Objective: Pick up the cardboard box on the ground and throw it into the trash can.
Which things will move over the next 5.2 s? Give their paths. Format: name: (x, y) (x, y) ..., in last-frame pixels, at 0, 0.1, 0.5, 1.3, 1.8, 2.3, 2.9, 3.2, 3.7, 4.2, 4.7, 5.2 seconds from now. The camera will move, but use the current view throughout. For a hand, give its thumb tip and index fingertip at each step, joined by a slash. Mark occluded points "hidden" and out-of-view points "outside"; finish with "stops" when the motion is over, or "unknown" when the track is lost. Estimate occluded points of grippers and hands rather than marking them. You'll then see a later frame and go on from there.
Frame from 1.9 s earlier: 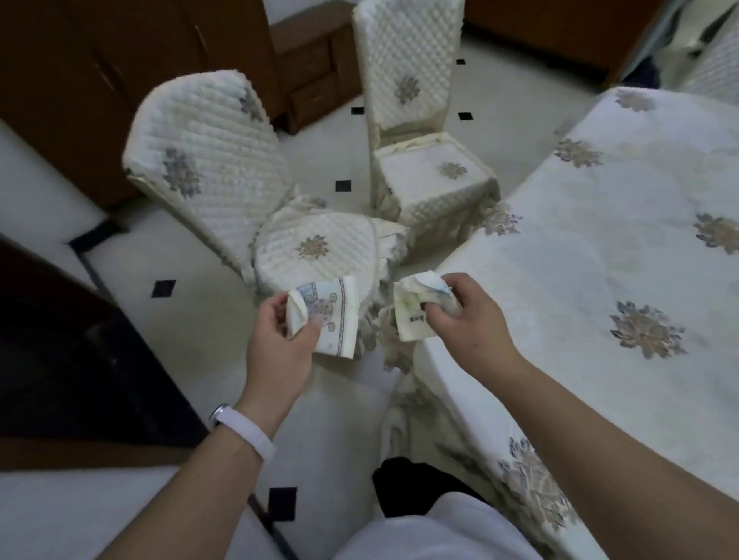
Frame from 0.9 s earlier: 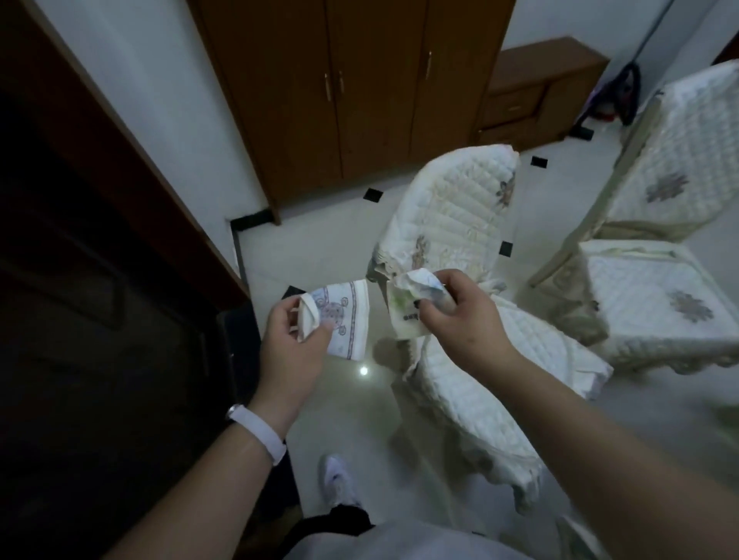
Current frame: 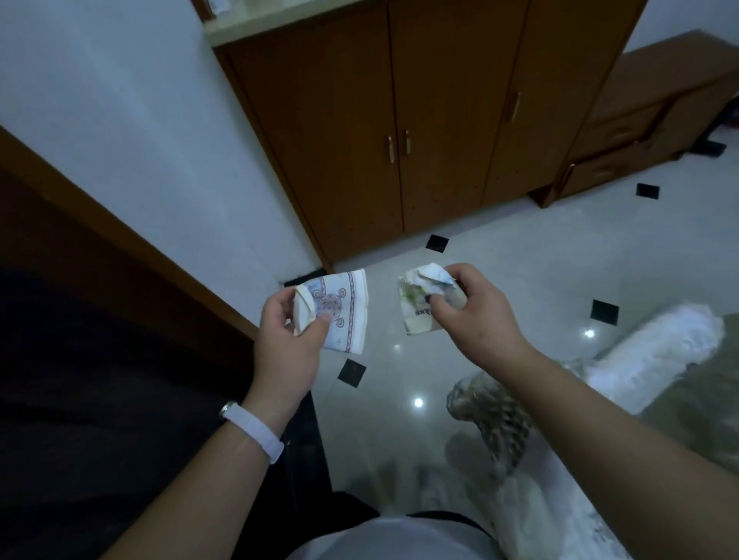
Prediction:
flattened paper cup with purple pattern: (333, 311) (338, 284) (381, 196) (526, 83) (716, 32) outside outside outside outside outside outside outside
crumpled paper cup with green print: (428, 296) (430, 273) (452, 219) (599, 106) outside outside outside outside outside outside outside outside
left hand: (326, 310)/(304, 287) (332, 285)/(314, 262) (376, 197)/(369, 175) (523, 79)/(522, 61) (709, 35)/(720, 7) outside outside outside outside outside outside outside
right hand: (434, 295)/(434, 283) (437, 272)/(437, 261) (457, 220)/(461, 211) (602, 108)/(613, 100) outside outside outside outside outside outside outside outside

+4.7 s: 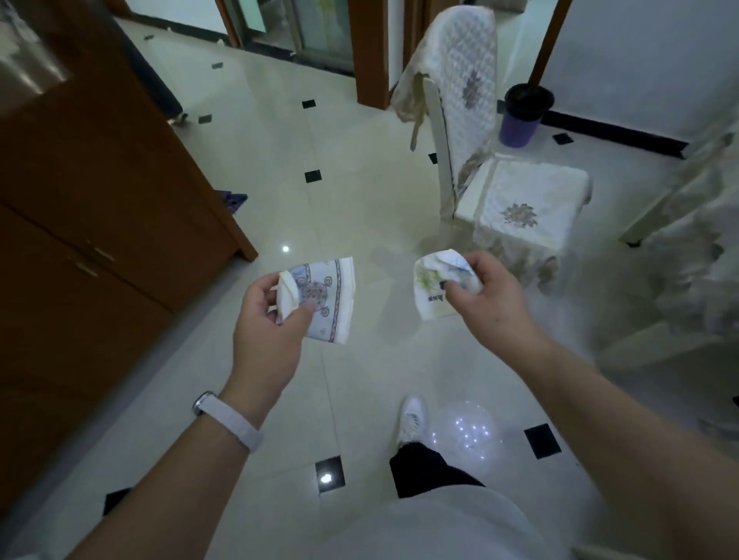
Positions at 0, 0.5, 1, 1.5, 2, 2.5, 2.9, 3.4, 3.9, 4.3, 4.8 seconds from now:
flattened paper cup with purple pattern: (319, 299) (345, 135) (318, 52) (325, 4) outside outside outside outside outside outside (559, 17)
crumpled paper cup with green print: (441, 282) (442, 139) (396, 61) (390, 16) outside outside outside outside outside outside (556, 28)
left hand: (311, 300)/(289, 273) (339, 135)/(322, 113) (315, 56)/(303, 37) (322, 6)/outside outside outside outside outside outside outside (559, 15)/(565, 14)
right hand: (448, 282)/(451, 272) (447, 129)/(451, 120) (393, 46)/(396, 40) (386, 1)/outside outside outside outside outside outside outside (555, 30)/(558, 32)

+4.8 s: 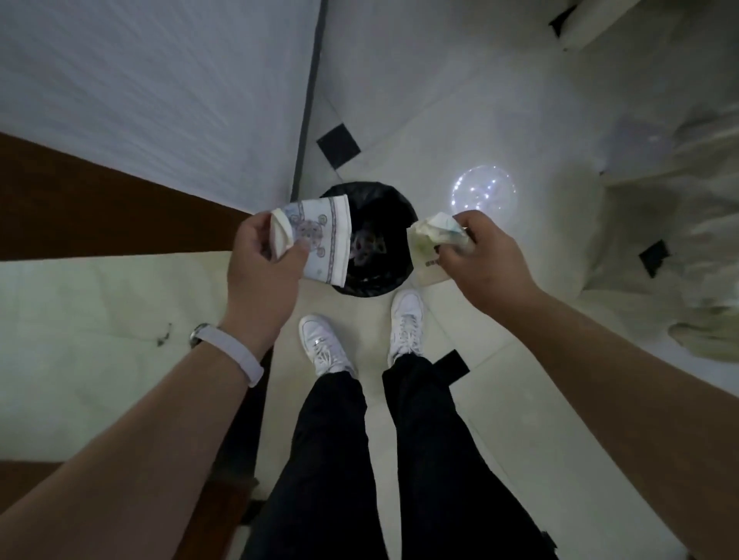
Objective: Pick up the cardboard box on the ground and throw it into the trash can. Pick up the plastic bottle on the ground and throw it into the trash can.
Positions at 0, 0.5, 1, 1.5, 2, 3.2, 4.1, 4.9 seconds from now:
flattened paper cup with purple pattern: (314, 238) (355, 241) (366, 229) hidden hidden hidden hidden hidden
crumpled paper cup with green print: (435, 245) (385, 242) (386, 232) hidden hidden hidden hidden hidden
left hand: (307, 239)/(282, 214) (353, 240)/(342, 223) (364, 236)/(362, 212) (451, 234)/(459, 175) unknown
right hand: (447, 245)/(446, 232) (388, 244)/(391, 235) (409, 244)/(418, 237) (547, 284)/(560, 267) unknown

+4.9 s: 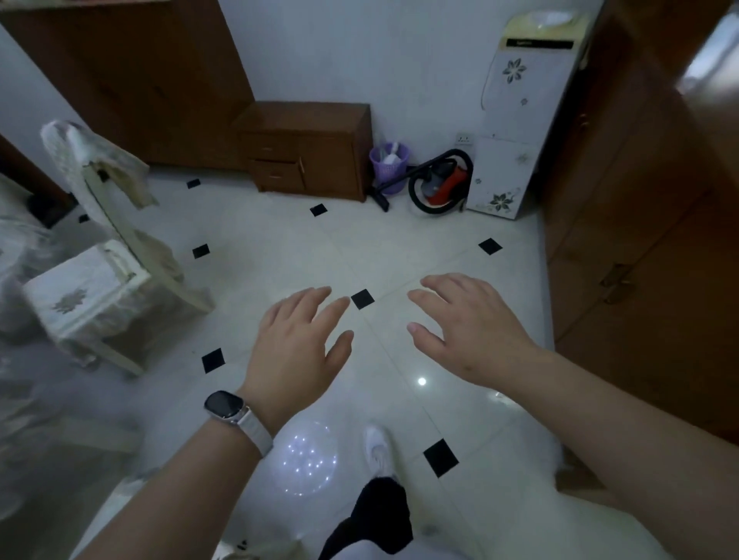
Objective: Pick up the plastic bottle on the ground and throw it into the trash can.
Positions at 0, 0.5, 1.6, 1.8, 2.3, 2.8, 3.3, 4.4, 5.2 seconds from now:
left hand: (344, 332)/(337, 303) (339, 175)/(336, 164) (308, 65)/(298, 59) (286, 68)/(277, 62) (214, 49)/(207, 45) (181, 44)/(173, 41) (162, 24)/(153, 21) (43, 49)/(33, 48) outside
right hand: (418, 324)/(422, 300) (379, 166)/(386, 160) (335, 59)/(332, 59) (310, 58)/(306, 58) (237, 37)/(235, 36) (199, 30)/(195, 32) (182, 18)/(178, 21) (62, 36)/(59, 39) (2, 28)/(0, 35)

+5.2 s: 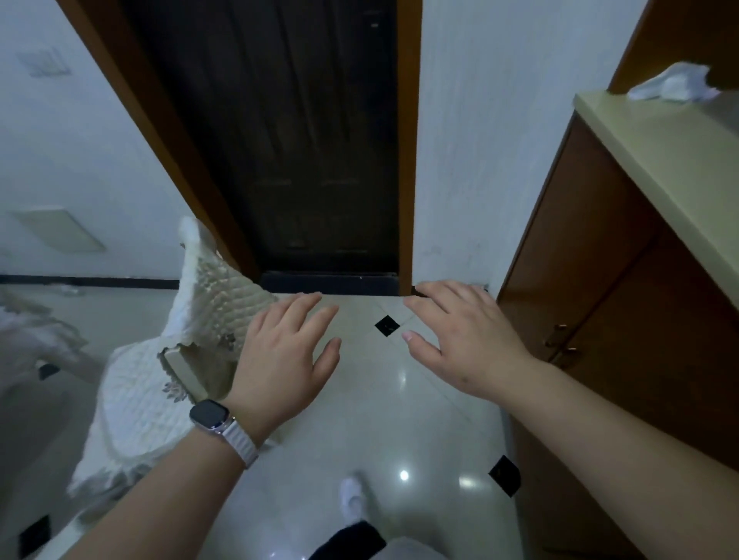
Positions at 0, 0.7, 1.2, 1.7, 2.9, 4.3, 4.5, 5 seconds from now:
left hand: (333, 340)/(327, 310) (307, 195)/(304, 183) (285, 153)/(280, 148) (240, 129)/(229, 123) (74, 159)/(61, 162) outside outside outside
right hand: (412, 332)/(414, 308) (346, 180)/(349, 176) (318, 143)/(319, 141) (274, 108)/(269, 112) (98, 129)/(94, 134) outside outside outside

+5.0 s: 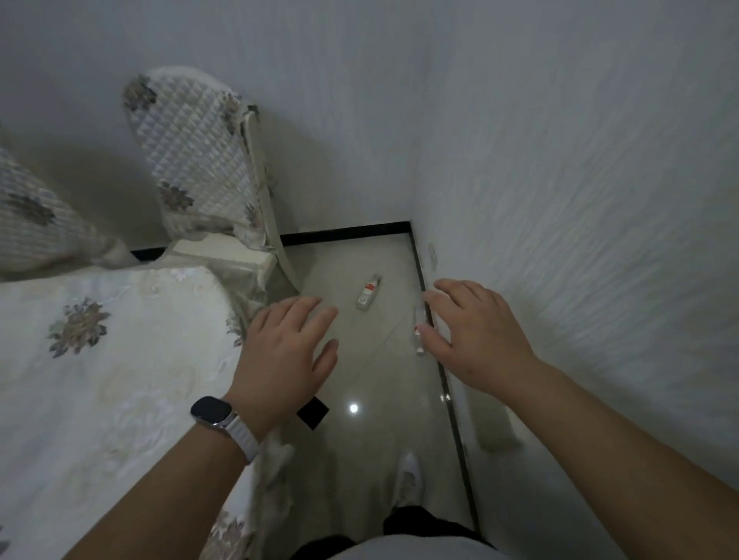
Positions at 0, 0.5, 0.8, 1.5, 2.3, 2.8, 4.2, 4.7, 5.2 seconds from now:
plastic bottle with red and white label: (368, 292) (368, 292) (368, 292) (368, 292) (369, 292) (376, 294) (278, 147) (188, 143) (137, 194)
clear ribbed plastic water bottle: (418, 331) (418, 331) (418, 331) (418, 331) (420, 326) (412, 318) (334, 163) (253, 132) (201, 157)
left hand: (329, 341)/(324, 315) (346, 235)/(348, 216) (344, 196)/(347, 184) (378, 261)/(375, 256) (375, 299)/(364, 292) (377, 303)/(371, 297) (293, 161)/(271, 146) (210, 157)/(180, 142) (176, 187)/(138, 189)
right hand: (427, 326)/(432, 302) (413, 231)/(418, 221) (399, 197)/(409, 194) (411, 263)/(418, 261) (407, 318)/(422, 316) (401, 312)/(411, 307) (318, 162)/(326, 142) (242, 137)/(238, 107) (184, 155)/(166, 135)

